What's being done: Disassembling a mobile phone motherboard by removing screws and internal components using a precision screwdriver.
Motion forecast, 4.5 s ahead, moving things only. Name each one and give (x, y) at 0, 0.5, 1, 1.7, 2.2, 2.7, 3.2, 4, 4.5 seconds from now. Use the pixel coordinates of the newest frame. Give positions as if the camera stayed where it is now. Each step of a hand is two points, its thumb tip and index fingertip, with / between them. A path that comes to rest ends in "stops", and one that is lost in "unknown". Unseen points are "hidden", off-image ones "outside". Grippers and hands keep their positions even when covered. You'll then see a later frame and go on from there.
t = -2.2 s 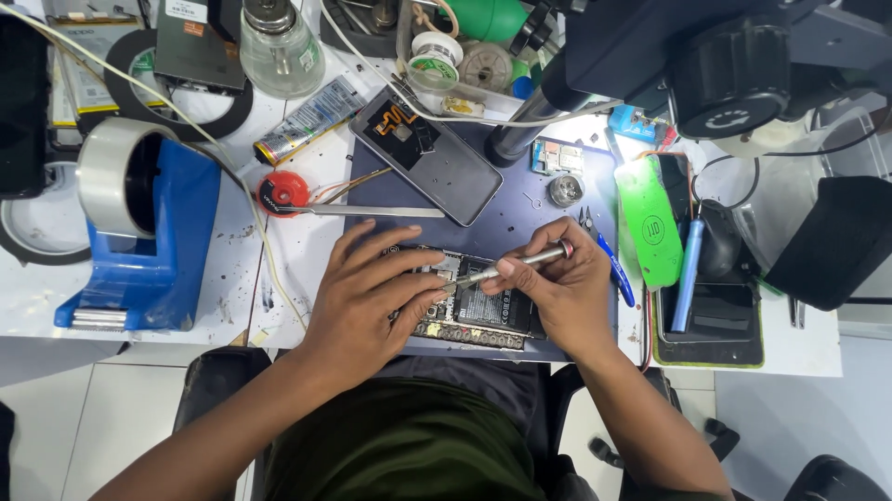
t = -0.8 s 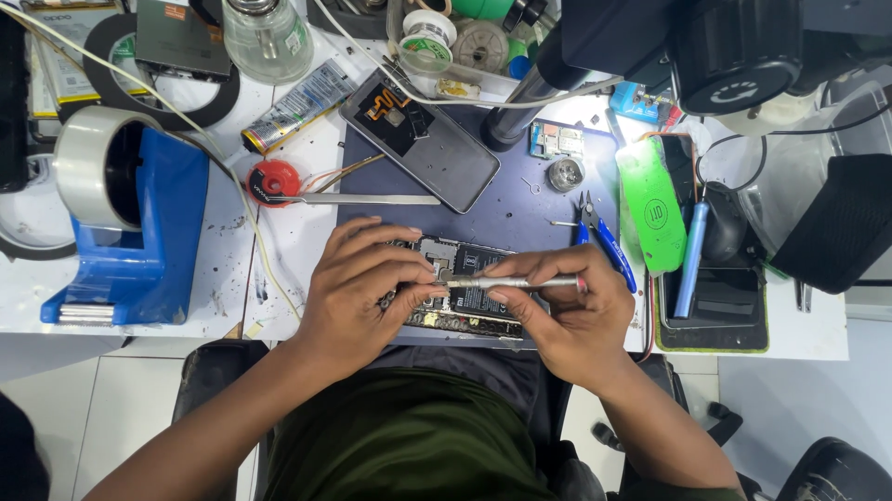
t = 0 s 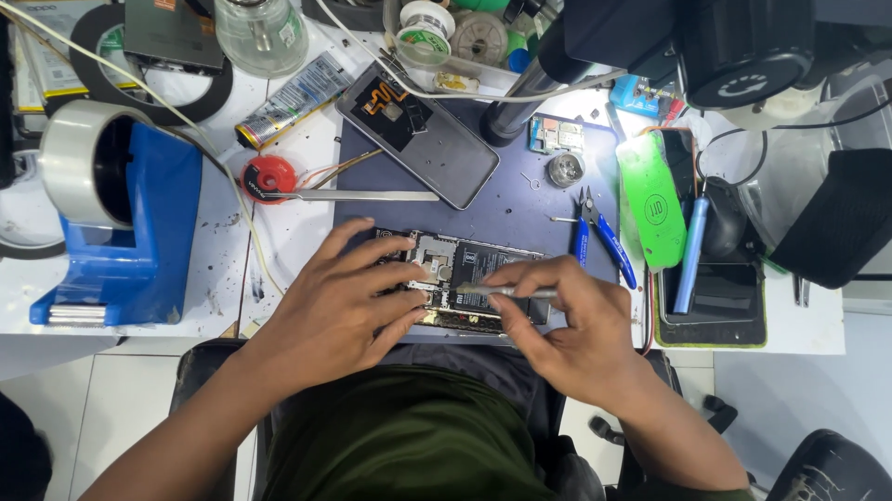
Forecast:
silver precision screwdriver: (507, 291) (488, 293) (497, 278) (520, 266) (514, 268) (501, 298) (491, 297) (510, 272) (511, 276)
left hand: (422, 309)/(422, 305) (419, 305)/(418, 302) (435, 306)/(421, 297) (430, 285)/(436, 279) (431, 284)/(434, 280) (435, 313)/(435, 290) stops
right hand: (496, 298)/(521, 296) (475, 308)/(480, 303) (482, 285)/(506, 272) (515, 274)/(541, 260) (504, 278)/(528, 266) (490, 300)/(496, 301) (485, 305)/(485, 305) (503, 281)/(526, 271) (501, 283)/(524, 275)

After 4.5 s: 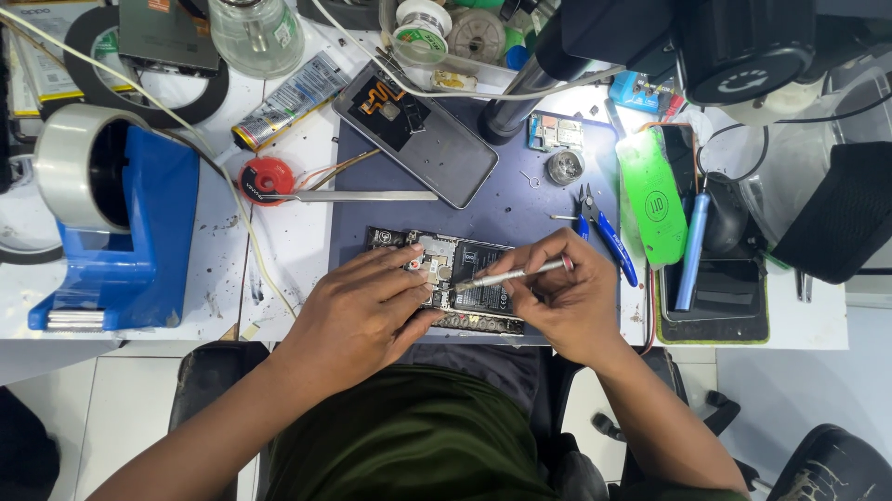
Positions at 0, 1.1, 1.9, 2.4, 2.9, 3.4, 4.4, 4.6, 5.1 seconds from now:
silver precision screwdriver: (513, 274) (512, 276) (519, 270) (523, 274) (524, 277) (525, 272) (511, 283) (504, 286) (448, 265)
left hand: (440, 310)/(435, 290) (440, 301)/(435, 273) (436, 289)/(436, 281) (436, 287)/(441, 279) (435, 287)/(443, 282) (438, 285)/(443, 277) (456, 341)/(445, 294) (455, 342)/(444, 295) (449, 343)/(438, 300)
right hand: (503, 281)/(526, 273) (508, 284)/(525, 273) (513, 272)/(535, 263) (515, 275)/(537, 272) (516, 276)/(537, 275) (518, 271)/(541, 269) (504, 292)/(519, 290) (501, 300)/(509, 301) (450, 294)/(438, 250)

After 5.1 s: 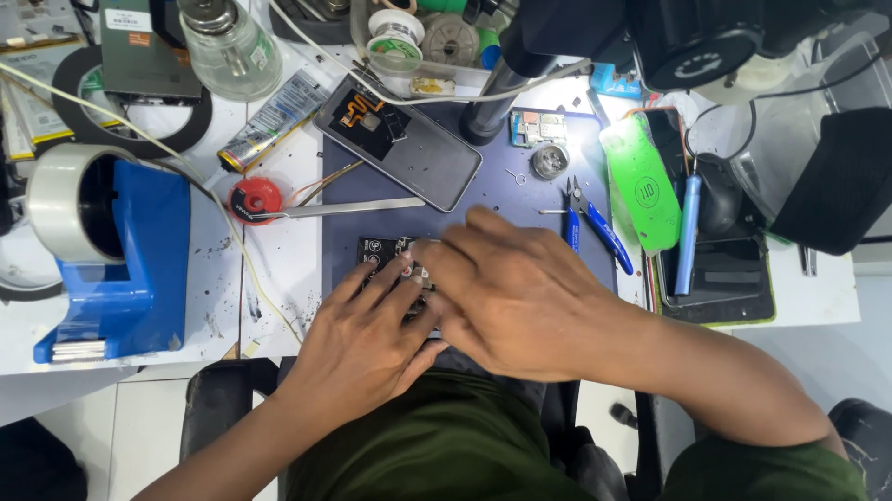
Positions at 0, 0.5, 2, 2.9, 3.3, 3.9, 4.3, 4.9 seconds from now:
silver precision screwdriver: (435, 267) (422, 255) (484, 162) (478, 225) (487, 236) (480, 245) (477, 248) (464, 263)
left hand: (447, 343)/(433, 301) (447, 344)/(435, 296) (444, 349)/(433, 304) (440, 366)/(438, 302) (448, 380)/(440, 300) (456, 376)/(441, 302) stops
right hand: (439, 295)/(424, 252) (462, 285)/(414, 231) (467, 164)/(491, 153) (462, 237)/(491, 221) (473, 250)/(503, 234) (465, 258)/(494, 241) (465, 259)/(493, 245) (449, 269)/(472, 268)

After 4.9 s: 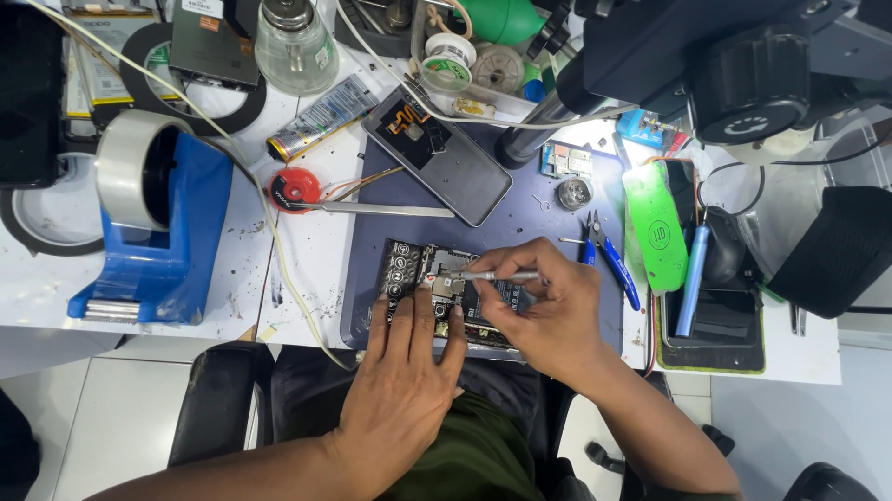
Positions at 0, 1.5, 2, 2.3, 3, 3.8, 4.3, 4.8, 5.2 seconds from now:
silver precision screwdriver: (493, 276) (414, 252) (417, 248) (425, 251) (513, 179) (525, 279) (531, 292) (525, 301) (521, 302)
left hand: (459, 385)/(457, 310) (454, 395)/(460, 304) (458, 397)/(452, 316) (458, 396)/(453, 315) (459, 389)/(454, 316) (440, 282)/(446, 275) (456, 287)/(449, 276) stops
right hand: (477, 280)/(501, 281) (431, 277)/(404, 237) (433, 264)/(403, 220) (438, 267)/(414, 232) (490, 179)/(522, 175) (507, 286)/(542, 278) (509, 303)/(545, 288) (506, 316)/(531, 306) (507, 315)/(535, 308)

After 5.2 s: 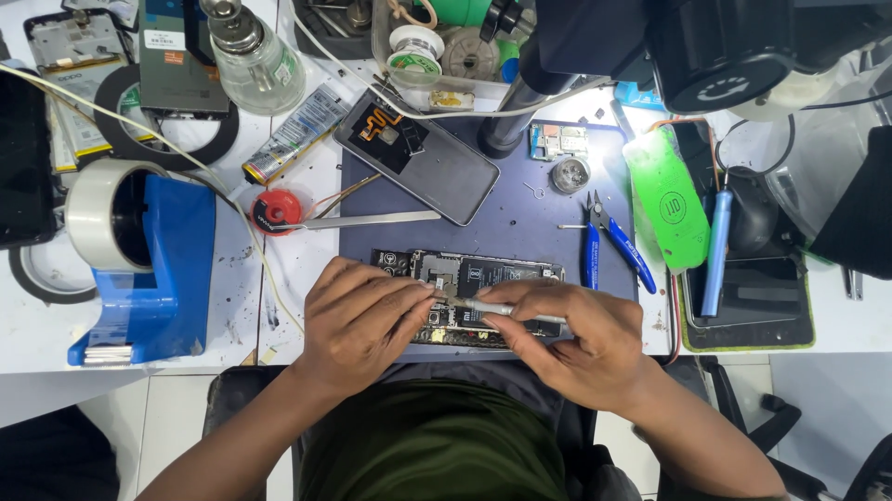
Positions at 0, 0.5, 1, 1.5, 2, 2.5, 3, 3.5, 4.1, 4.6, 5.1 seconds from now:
silver precision screwdriver: (502, 309) (506, 307) (506, 312) (490, 314) (466, 324) (463, 323) hidden hidden hidden hidden hidden
left hand: (434, 292)/(427, 288) (433, 295)/(432, 292) (437, 301)/(433, 295) (416, 300)/(427, 294) (407, 313)/(406, 320) (406, 312)/(403, 318) (402, 287)/(403, 282) (388, 276)/(375, 294) (401, 320)/(396, 317) stops
right hand: (489, 323)/(516, 314) (491, 322)/(526, 312) (487, 330)/(524, 314) (480, 329)/(495, 320) (447, 336)/(453, 322) (446, 336)/(451, 324) (401, 356)/(432, 328) (397, 352)/(372, 298) (401, 337)/(391, 298) (420, 338)/(385, 314) (442, 338)/(376, 307)

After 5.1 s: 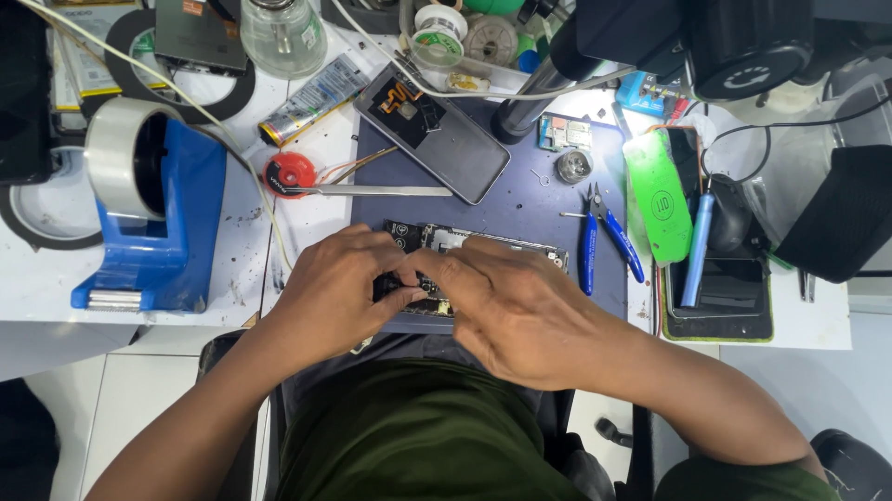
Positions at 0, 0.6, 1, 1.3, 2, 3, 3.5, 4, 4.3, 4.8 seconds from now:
silver precision screwdriver: hidden hidden (471, 281) (493, 272) (536, 219) (533, 224) (540, 237) (533, 256) (537, 229) (503, 275)
left hand: (418, 292)/(406, 287) (414, 290)/(410, 286) (422, 289)/(418, 282) (428, 292)/(425, 283) (464, 231)/(455, 232) (458, 213)/(441, 217) (464, 230)/(450, 226) (466, 235)/(452, 237) (443, 261)/(414, 238) (421, 288)/(432, 242)
right hand: (469, 295)/(413, 259) (429, 302)/(423, 248) (470, 293)/(454, 268) (492, 284)/(484, 264) (538, 224)/(546, 213) (536, 230)/(555, 222) (542, 246)/(557, 239) (526, 270)/(545, 257) (534, 239)/(546, 233) (504, 287)/(511, 280)

